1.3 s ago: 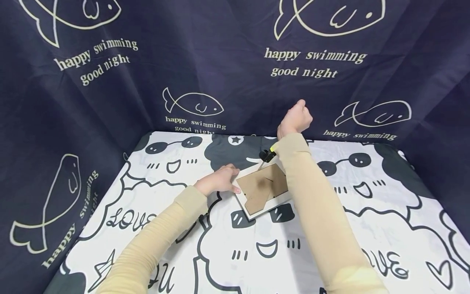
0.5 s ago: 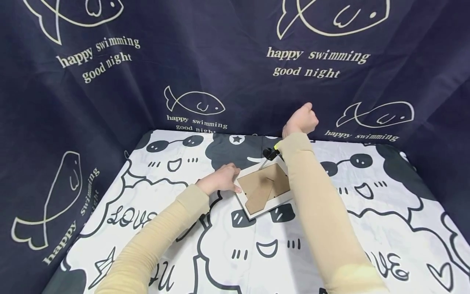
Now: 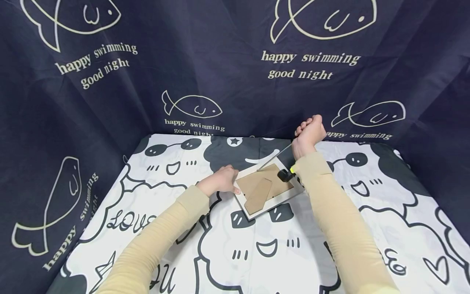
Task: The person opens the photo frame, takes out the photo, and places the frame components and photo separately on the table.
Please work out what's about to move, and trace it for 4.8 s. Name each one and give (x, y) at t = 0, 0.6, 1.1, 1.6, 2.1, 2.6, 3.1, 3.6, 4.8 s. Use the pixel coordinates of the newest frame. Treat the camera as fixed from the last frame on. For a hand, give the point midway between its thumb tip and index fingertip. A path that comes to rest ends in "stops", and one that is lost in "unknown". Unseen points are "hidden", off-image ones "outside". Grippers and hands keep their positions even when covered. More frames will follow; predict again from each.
black and yellow screwdriver: (290, 145) (298, 154) (310, 153) (299, 147) (288, 151) (286, 155) (284, 158) (283, 158) (289, 160)
left hand: (243, 184) (244, 184) (242, 181) (238, 191) (244, 211) (246, 216) (246, 213) stops
right hand: (315, 120) (320, 136) (307, 150) (293, 149) (286, 154) (284, 156) (282, 158) (281, 158) (288, 162)

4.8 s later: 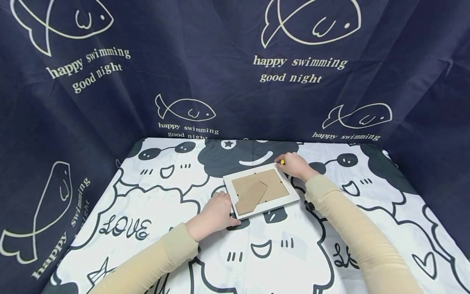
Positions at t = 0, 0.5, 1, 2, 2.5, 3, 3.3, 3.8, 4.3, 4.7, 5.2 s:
black and yellow screwdriver: (282, 162) (286, 165) (291, 168) (295, 173) (297, 177) (298, 178) (299, 181) stops
left hand: (238, 213) (240, 209) (239, 207) (235, 205) (233, 203) (232, 200) (231, 198) stops
right hand: (281, 164) (286, 168) (289, 172) (294, 178) (296, 181) (296, 184) (297, 186) stops

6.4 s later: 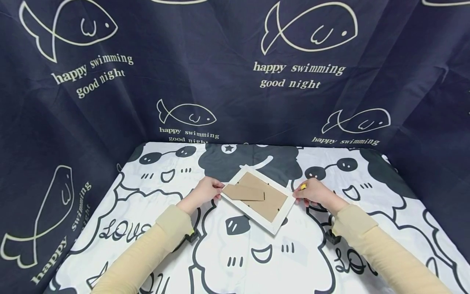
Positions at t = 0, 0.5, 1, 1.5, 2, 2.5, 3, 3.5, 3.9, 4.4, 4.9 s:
black and yellow screwdriver: (303, 187) (303, 190) (303, 194) (304, 197) (305, 197) (311, 191) (334, 183) (326, 170) (318, 170) (300, 175) (290, 175)
left hand: (228, 190) (227, 187) (227, 185) (230, 182) (230, 181) (233, 188) (235, 189) stops
right hand: (299, 196) (300, 200) (299, 204) (300, 207) (300, 208) (306, 198) (329, 156) (357, 148) (353, 155) (334, 164) (322, 165)

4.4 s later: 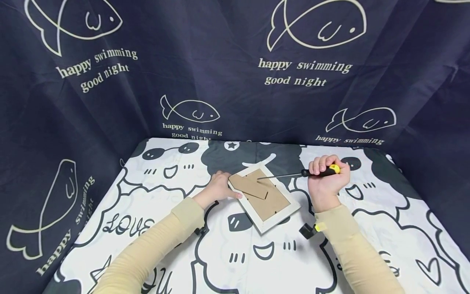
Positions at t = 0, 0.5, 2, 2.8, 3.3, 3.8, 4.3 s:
black and yellow screwdriver: (304, 173) (294, 173) (285, 178) (273, 168) (276, 185) (272, 178) (269, 157)
right hand: (339, 163) (326, 164) (313, 176) (295, 158) (292, 186) (289, 178) (285, 143)

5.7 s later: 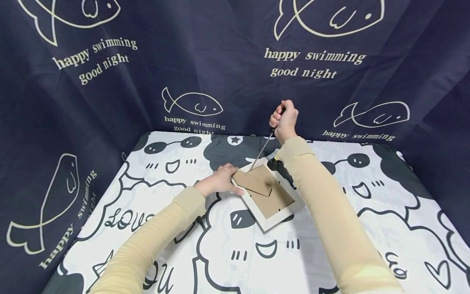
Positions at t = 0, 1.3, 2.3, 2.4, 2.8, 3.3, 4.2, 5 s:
black and yellow screwdriver: (272, 132) (284, 149) (334, 172) (333, 176) (330, 175) (315, 188) (310, 194) (311, 196)
right hand: (285, 106) (307, 131) (335, 162) (332, 165) (324, 175) (313, 191) (307, 201) (308, 203)

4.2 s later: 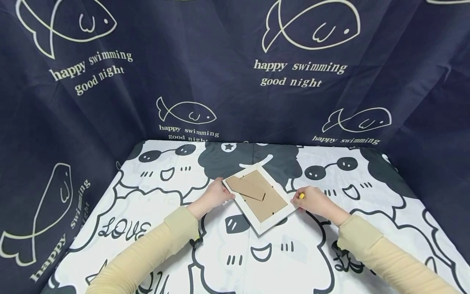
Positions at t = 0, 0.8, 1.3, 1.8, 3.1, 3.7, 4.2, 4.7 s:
black and yellow screwdriver: (301, 196) (302, 198) (301, 200) (300, 203) (295, 208) (298, 196) (291, 171) (279, 165)
left hand: (231, 187) (232, 187) (234, 185) (236, 183) (238, 178) (236, 181) (236, 197) (242, 218)
right hand: (299, 203) (300, 205) (300, 208) (298, 212) (292, 219) (294, 206) (290, 179) (280, 169)

